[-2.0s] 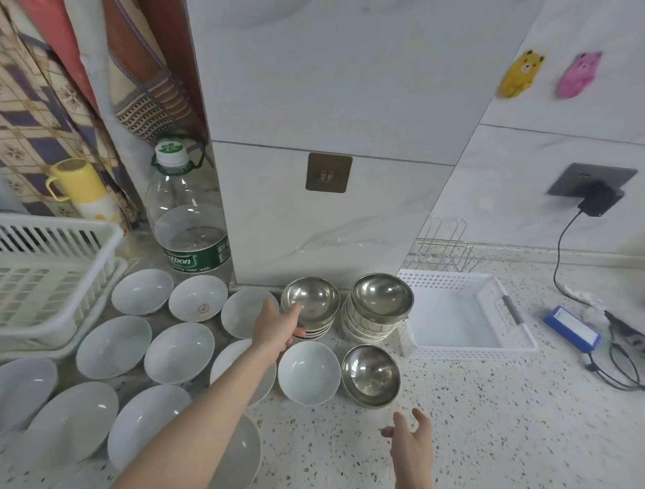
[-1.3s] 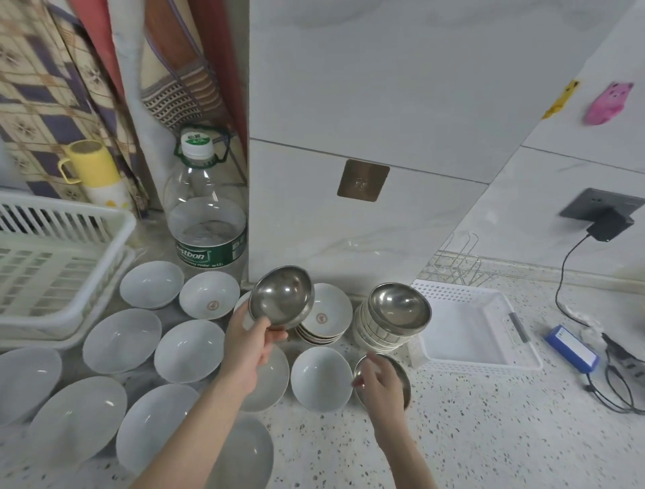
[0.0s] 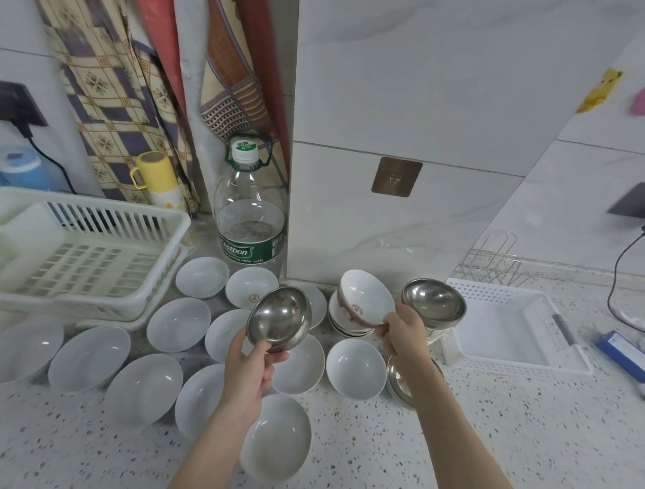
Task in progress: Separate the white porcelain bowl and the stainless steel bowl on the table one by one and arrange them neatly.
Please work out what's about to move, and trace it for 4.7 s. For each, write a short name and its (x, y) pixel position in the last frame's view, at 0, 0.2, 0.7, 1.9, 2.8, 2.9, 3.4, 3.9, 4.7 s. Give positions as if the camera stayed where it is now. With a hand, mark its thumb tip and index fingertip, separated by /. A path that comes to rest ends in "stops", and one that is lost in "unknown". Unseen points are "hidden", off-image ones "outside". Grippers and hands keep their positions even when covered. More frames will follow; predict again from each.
large stainless steel bowl: (279, 319) (279, 331) (302, 354) (378, 384) (421, 453) (421, 454) (414, 457) stops
white bowl with red emblem: (366, 298) (373, 341) (362, 446) (354, 453) stops
white bowl with red floral pattern: (343, 313) (343, 313) (343, 313) (343, 313) (343, 313) (343, 313) (343, 313) (343, 313) (354, 306)
left hand: (271, 335)/(263, 321) (273, 347)/(267, 335) (294, 373)/(289, 352) (355, 401)/(348, 359) (387, 426)/(388, 421) (381, 423)/(384, 430) (365, 397)/(366, 402) (340, 315)/(316, 297) (334, 311)/(341, 294)
right hand: (389, 326)/(379, 311) (398, 372)/(387, 346) (391, 475)/(386, 437) (431, 426)/(415, 424) (452, 470)/(441, 472) (450, 472)/(438, 472) (462, 443)/(471, 439) (421, 370)/(422, 366) (398, 369)/(393, 372)

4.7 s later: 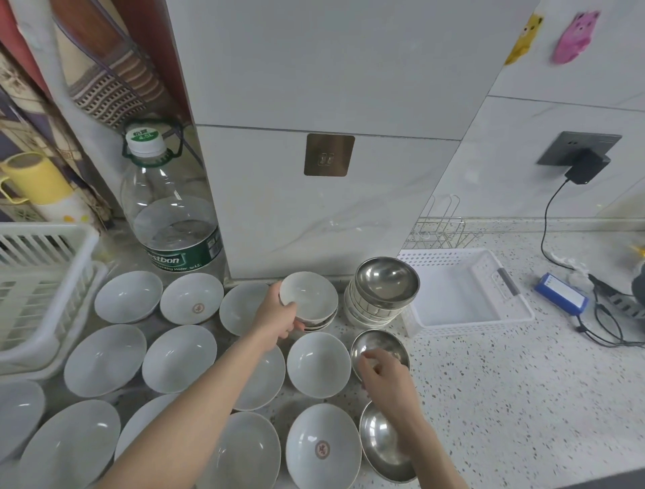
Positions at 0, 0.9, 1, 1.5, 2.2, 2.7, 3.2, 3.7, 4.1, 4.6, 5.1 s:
white bowl with red floral pattern: (308, 297) (233, 309) (230, 311) (233, 332) (327, 339) (365, 354) (398, 369) (475, 427) (471, 443) stops
small white patterned bowl: hidden (309, 303) (311, 305) (334, 334) (459, 367) (447, 368) (441, 363) stops
left hand: (287, 308)/(293, 287) (218, 336)/(212, 304) (216, 341)/(214, 309) (220, 369)/(225, 336) (320, 373)/(314, 344) (361, 391)/(349, 356) (387, 406)/(377, 365) (449, 454)/(442, 395) (467, 463)/(427, 405) outside/(459, 410) (482, 469)/(417, 387)
right hand: (360, 357)/(356, 361) (330, 318)/(324, 318) (330, 313)/(324, 317) (359, 360)/(348, 356) (478, 393)/(468, 373) (469, 386)/(458, 359) (458, 375)/(458, 361) (493, 424)/(485, 421) (492, 446)/(481, 438) (485, 442)/(473, 431) (483, 411)/(482, 416)

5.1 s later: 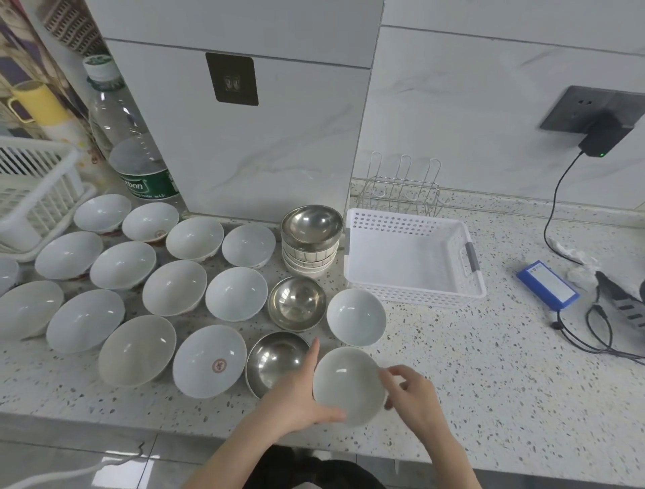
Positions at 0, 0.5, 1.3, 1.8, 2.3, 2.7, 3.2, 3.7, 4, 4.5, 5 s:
small stainless steel bowl: (311, 227) (311, 227) (275, 203) (248, 231) (329, 284) (415, 325) stops
cream bowl with grid pattern: (309, 252) (309, 252) (309, 252) (314, 235) (414, 254) (489, 302) (503, 336) (480, 355) (461, 374) (424, 401) (422, 392)
left hand: (347, 412)/(317, 331) (296, 230)/(279, 229) (259, 226)/(245, 185) (229, 250)/(231, 223) (303, 293)/(306, 257) (401, 328)/(381, 289) (410, 332)/(390, 298) (408, 332)/(374, 306) (392, 331)/(376, 311) (355, 346)/(353, 325) (355, 337)/(353, 318)
right hand: (379, 367)/(380, 374) (356, 278)/(350, 278) (327, 237)/(343, 237) (331, 247)/(334, 228) (425, 286)/(430, 259) (508, 337)/(510, 308) (527, 368)/(525, 333) (511, 384)/(507, 345) (493, 401)/(483, 358) (453, 427)/(447, 384) (440, 410)/(447, 376)

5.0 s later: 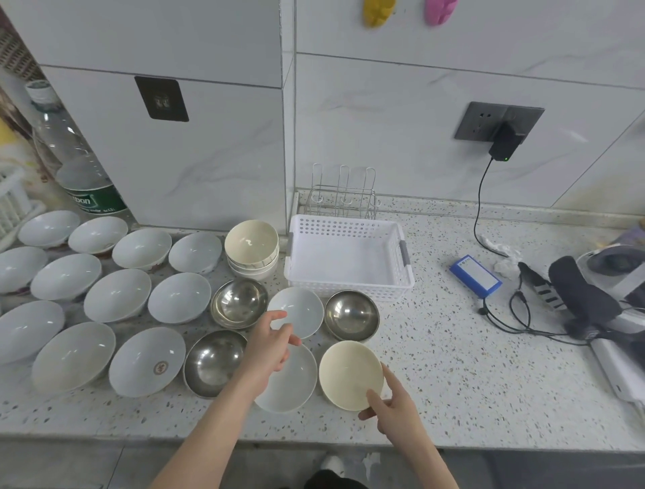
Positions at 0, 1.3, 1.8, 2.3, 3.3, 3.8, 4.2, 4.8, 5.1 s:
cream bowl with grid pattern: (252, 244) (249, 243) (189, 236) (167, 252) (329, 285) (364, 310) (379, 320) (433, 361) (440, 378)
small cream bowl: hidden hidden (255, 249) (252, 249) (425, 302) (412, 321) (412, 316) stops
left hand: (287, 327)/(287, 310) (234, 255)/(241, 242) (182, 261)/(185, 238) (161, 278)/(164, 254) (312, 312)/(316, 285) (342, 339)/(347, 305) (355, 349)/(361, 316) (396, 381)/(395, 334) (404, 397)/(399, 346)
right hand: (367, 390)/(378, 359) (302, 282)/(308, 273) (266, 261)/(280, 262) (267, 261)/(277, 255) (443, 325)/(455, 307) (430, 344)/(431, 323) (420, 333)/(429, 321) (455, 345)/(442, 359) (458, 387)/(449, 377)

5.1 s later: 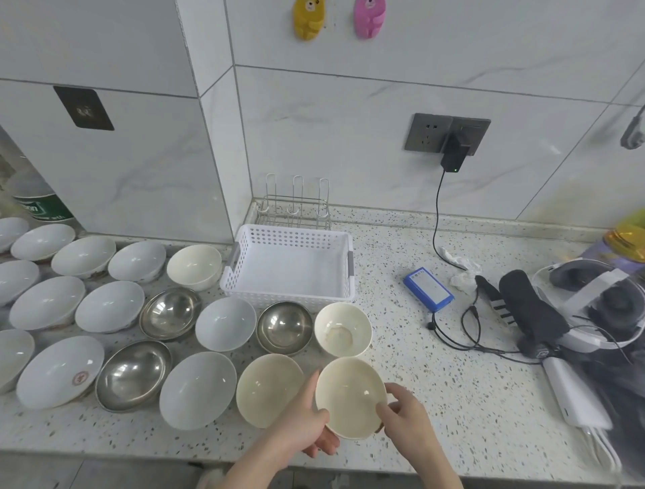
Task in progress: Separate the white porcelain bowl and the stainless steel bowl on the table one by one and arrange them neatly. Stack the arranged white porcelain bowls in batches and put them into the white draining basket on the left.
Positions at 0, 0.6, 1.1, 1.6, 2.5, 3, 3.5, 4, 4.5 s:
left hand: (319, 416)/(325, 361) (356, 436)/(327, 362) (344, 407)/(313, 351) (194, 351)/(194, 350) outside outside outside outside outside
right hand: (380, 408)/(371, 396) (377, 406)/(368, 393) (377, 384)/(381, 382) (284, 343)/(278, 339) outside outside outside outside outside

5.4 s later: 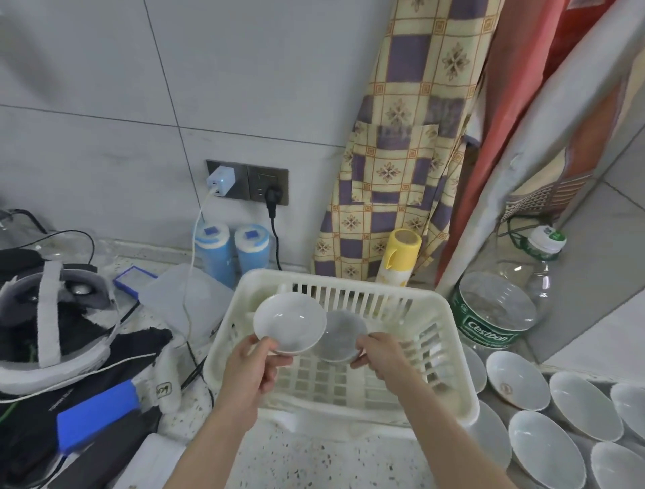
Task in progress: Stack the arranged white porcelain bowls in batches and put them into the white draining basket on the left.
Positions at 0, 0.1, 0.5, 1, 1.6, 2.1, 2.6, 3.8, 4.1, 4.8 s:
plain white porcelain bowl: (290, 323) (288, 316) (295, 307) (314, 317) (312, 327) stops
plain white porcelain bowl: (341, 336) (331, 337) (321, 331) (314, 350) stops
left hand: (276, 346)/(277, 336) (276, 337)/(275, 328) (278, 327)/(277, 320) (297, 331)/(297, 319) (301, 334)/(293, 327) (297, 342)/(300, 342) (295, 337)/(293, 337) outside outside outside
right hand: (361, 346)/(356, 352) (351, 347)/(345, 350) (334, 342)/(328, 339) (338, 308)/(334, 314) (340, 334)/(333, 320) (336, 338)/(329, 340) (332, 334)/(336, 333) outside outside outside

